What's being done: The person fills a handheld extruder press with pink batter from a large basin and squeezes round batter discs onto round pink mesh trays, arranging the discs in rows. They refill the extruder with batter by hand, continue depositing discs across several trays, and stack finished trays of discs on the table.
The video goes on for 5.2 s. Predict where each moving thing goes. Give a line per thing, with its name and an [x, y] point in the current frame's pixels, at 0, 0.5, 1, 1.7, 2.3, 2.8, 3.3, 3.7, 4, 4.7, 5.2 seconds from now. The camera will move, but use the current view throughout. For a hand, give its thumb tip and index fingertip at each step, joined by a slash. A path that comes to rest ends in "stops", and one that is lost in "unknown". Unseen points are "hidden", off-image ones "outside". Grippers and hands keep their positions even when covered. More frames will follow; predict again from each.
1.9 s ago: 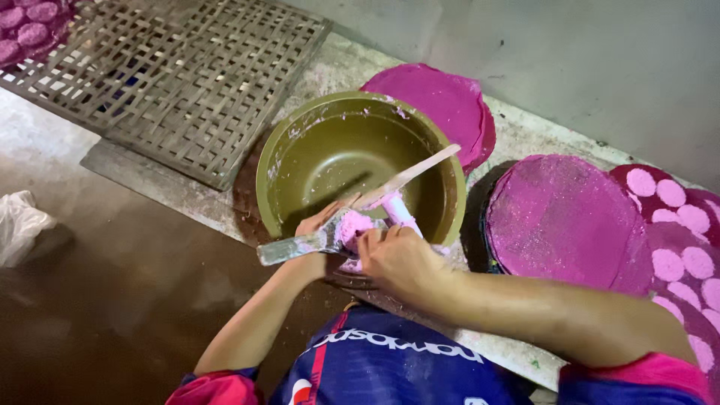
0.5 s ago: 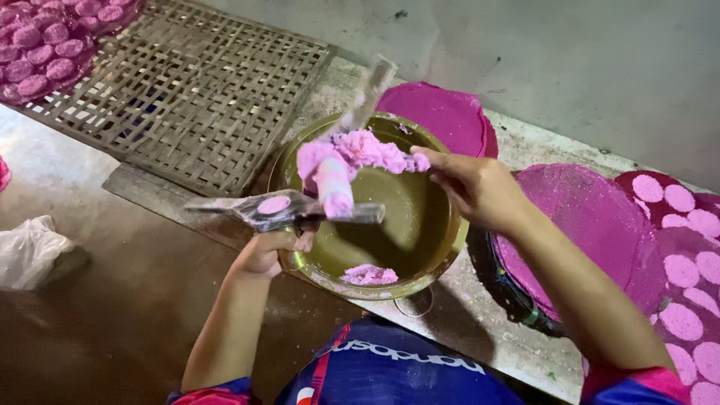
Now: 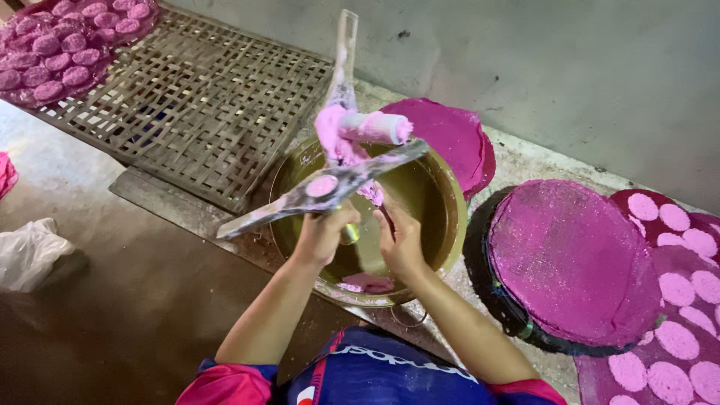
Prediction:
handheld extruder press with brass nozzle: [332, 169] [329, 171] [364, 212] [536, 358] [669, 327] [718, 348] [603, 340] [570, 299] [572, 306] [570, 301] [574, 286]
thin white ring mold: [408, 308] [408, 308] [408, 308] [399, 307] [394, 307] [517, 291] [534, 295] [552, 299] stops
batter-coated metal spatula: [379, 202] [369, 207] [378, 226] [392, 254] stops
left hand: [358, 212]/[355, 209] [350, 209]/[351, 187] [355, 268]/[368, 250] [525, 366]/[524, 343] [406, 326]/[398, 306] [496, 314]/[501, 310] [534, 239]/[581, 240] [490, 221]/[501, 227] [504, 236]/[509, 239] [503, 231]/[513, 235] [513, 212]/[522, 219]
right hand: [375, 213]/[377, 190] [370, 213]/[369, 206] [432, 231]/[422, 188] [570, 395]/[613, 371] outside/[628, 344] outside/[668, 364] [638, 378]/[599, 401] [605, 324]/[606, 373] [610, 327]/[615, 376] [604, 320]/[612, 369] [601, 311]/[591, 328]

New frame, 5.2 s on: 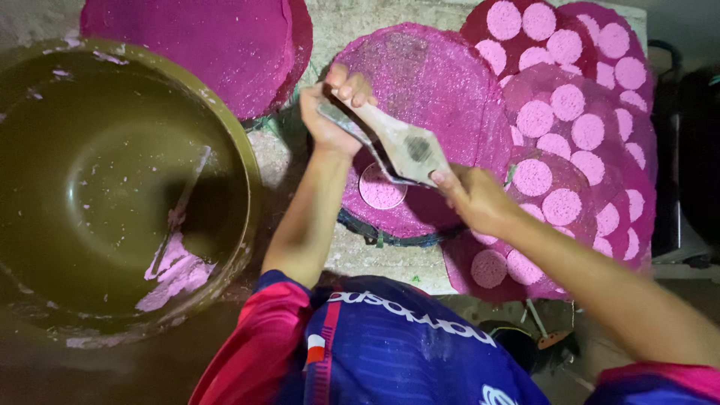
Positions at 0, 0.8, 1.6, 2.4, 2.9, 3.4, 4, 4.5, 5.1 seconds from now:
handheld extruder press with brass nozzle: [409, 153] [510, 169] [415, 155] [386, 117] [374, 122] [383, 96] [416, 97] [454, 127] [480, 144]
thin white ring mold: [382, 186] [384, 187] [361, 142] stops
left hand: [319, 82]/[333, 88] [382, 215]/[380, 149] [318, 88]/[360, 68] [278, 67]/[303, 83] [268, 67]/[296, 84] [271, 31]/[300, 51] [333, 144]/[338, 122] [335, 153]/[331, 147] [338, 136]/[336, 132]
right hand: [438, 173]/[439, 186] [545, 225]/[493, 200] [458, 167]/[442, 201] [415, 128]/[436, 145] [402, 130]/[420, 154] [410, 110]/[425, 123] [443, 118]/[438, 142] [477, 163]/[450, 174] [499, 185]/[464, 195]

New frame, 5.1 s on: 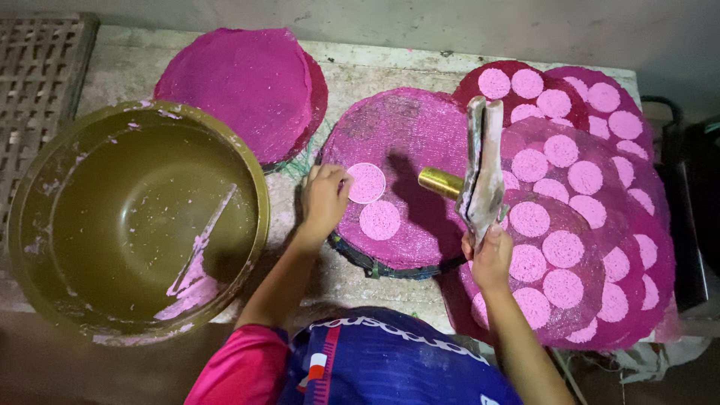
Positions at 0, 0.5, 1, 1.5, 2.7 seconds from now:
handheld extruder press with brass nozzle: [479, 189] [501, 195] [513, 197] [407, 341] [83, 269]
thin white ring mold: [364, 183] [362, 182] [378, 129] [376, 117] [376, 117]
batter-coated metal spatula: [201, 240] [201, 240] [201, 240] [201, 240] [213, 227]
left hand: [350, 181]/[349, 178] [357, 206]/[361, 146] [394, 163]/[394, 84] [403, 371]/[414, 340] [123, 288]/[121, 279]
right hand: [499, 227]/[469, 237] [518, 235]/[480, 242] [521, 238]/[485, 241] [468, 349]/[466, 291] [230, 211]/[222, 206]

